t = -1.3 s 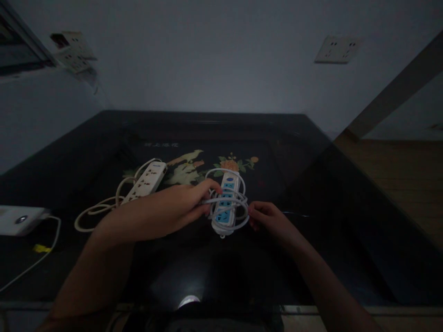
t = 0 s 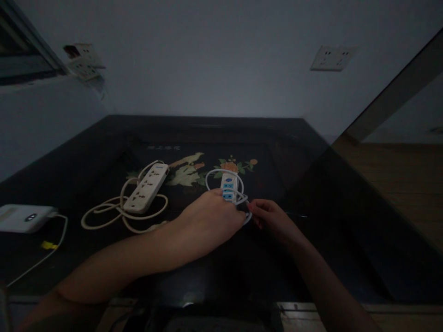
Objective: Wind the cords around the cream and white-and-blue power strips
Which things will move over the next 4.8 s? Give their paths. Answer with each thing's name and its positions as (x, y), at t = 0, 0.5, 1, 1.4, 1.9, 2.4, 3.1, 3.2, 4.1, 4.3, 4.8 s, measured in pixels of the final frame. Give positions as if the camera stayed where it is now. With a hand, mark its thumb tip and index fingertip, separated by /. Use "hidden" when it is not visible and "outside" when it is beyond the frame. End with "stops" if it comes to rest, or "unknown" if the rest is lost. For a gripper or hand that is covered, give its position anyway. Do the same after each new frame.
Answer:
white-and-blue power strip with cord: (228, 195) (230, 192) (231, 202) (231, 201) (232, 198) (233, 196) (234, 203) (233, 203) (239, 201) stops
left hand: (232, 217)/(233, 224) (245, 216)/(251, 210) (215, 212)/(218, 202) (210, 214)/(214, 202) (234, 213)/(241, 203) (243, 213)/(250, 205) (218, 193)/(227, 189) (214, 194)/(226, 190) (224, 192)/(238, 186) (225, 193)/(239, 186) (222, 200)/(234, 188)
right hand: (246, 204)/(253, 217) (250, 204)/(257, 217) (247, 202)/(255, 217) (249, 200)/(257, 216) (252, 197)/(256, 211) (253, 200)/(252, 208) (256, 217)/(259, 207) (257, 218)/(258, 206) (277, 294)/(270, 291) (266, 325)/(254, 310) (255, 294)/(251, 291)

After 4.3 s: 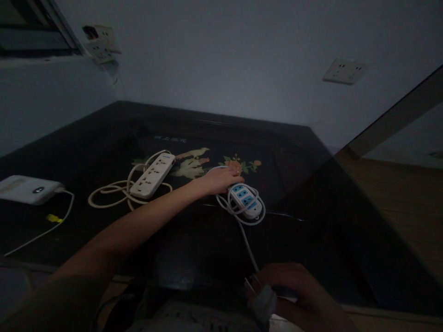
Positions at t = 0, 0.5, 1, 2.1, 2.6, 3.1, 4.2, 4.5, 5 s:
left hand: (230, 188)/(243, 184) (226, 194)/(239, 184) (224, 213)/(229, 203) (231, 210)/(235, 207) (234, 216)/(237, 210) (231, 218)/(235, 212) (231, 213)/(227, 210) (231, 211)/(225, 209) (229, 207)/(226, 205)
right hand: (263, 307)/(253, 294) (257, 278)/(252, 276) (242, 247)/(245, 250) (235, 235)/(236, 238) (241, 225)/(237, 223) (240, 220)/(236, 227) (235, 223)/(228, 212) (239, 246)/(232, 230) (251, 224)/(255, 213)

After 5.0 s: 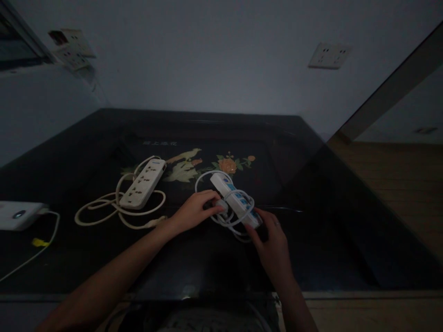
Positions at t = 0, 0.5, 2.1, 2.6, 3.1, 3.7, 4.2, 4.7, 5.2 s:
white-and-blue power strip with cord: (235, 199) (236, 200) (233, 201) (228, 206) (232, 208) (225, 208) (210, 204) (215, 222) (224, 211)
right hand: (249, 223)/(252, 211) (248, 220)/(251, 207) (244, 227)/(244, 216) (241, 239)/(239, 221) (261, 233)/(257, 223) (267, 221)/(264, 214) (200, 200)/(187, 190) (170, 189)/(168, 193) (198, 165)/(198, 166)

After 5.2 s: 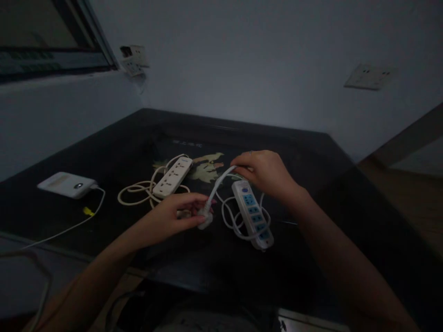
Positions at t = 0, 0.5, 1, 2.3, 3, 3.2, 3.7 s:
white-and-blue power strip with cord: (252, 214) (262, 213) (261, 218) (248, 211) stops
left hand: (205, 219)/(212, 204) (237, 206)/(237, 196) (268, 201)/(265, 192) (257, 196)/(257, 192) (259, 201)/(256, 198) (257, 206)/(259, 204) (244, 214)/(260, 204)
right hand: (232, 168)/(230, 168) (272, 196)/(274, 203) (262, 209)/(266, 219) (256, 207)/(252, 197) (256, 206)/(253, 199) (256, 209)/(255, 199) (257, 212)/(256, 203)

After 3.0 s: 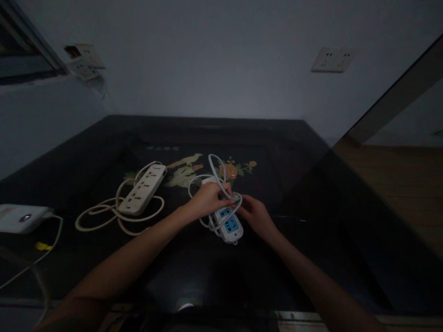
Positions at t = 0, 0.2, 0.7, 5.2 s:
left hand: (234, 202)/(231, 199) (233, 207)/(235, 204) (219, 219)/(235, 205) (223, 230)/(225, 230)
right hand: (233, 207)/(230, 200) (233, 210)/(232, 200) (235, 212)/(234, 203) (307, 257)/(322, 225)

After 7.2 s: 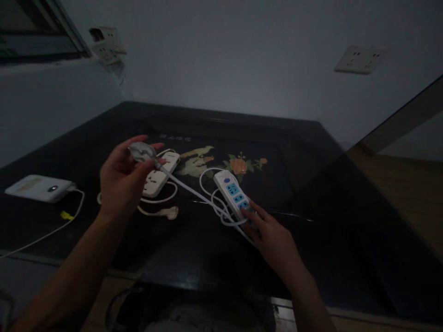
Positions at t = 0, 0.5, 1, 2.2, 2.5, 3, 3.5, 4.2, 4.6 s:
right hand: (249, 225)/(241, 212) (250, 223)/(242, 210) (242, 226)/(239, 209) (240, 246)/(231, 233) (240, 245)/(231, 231) (239, 240)/(231, 228) (245, 226)/(240, 219) (235, 229)/(224, 207) (243, 236)/(230, 212)

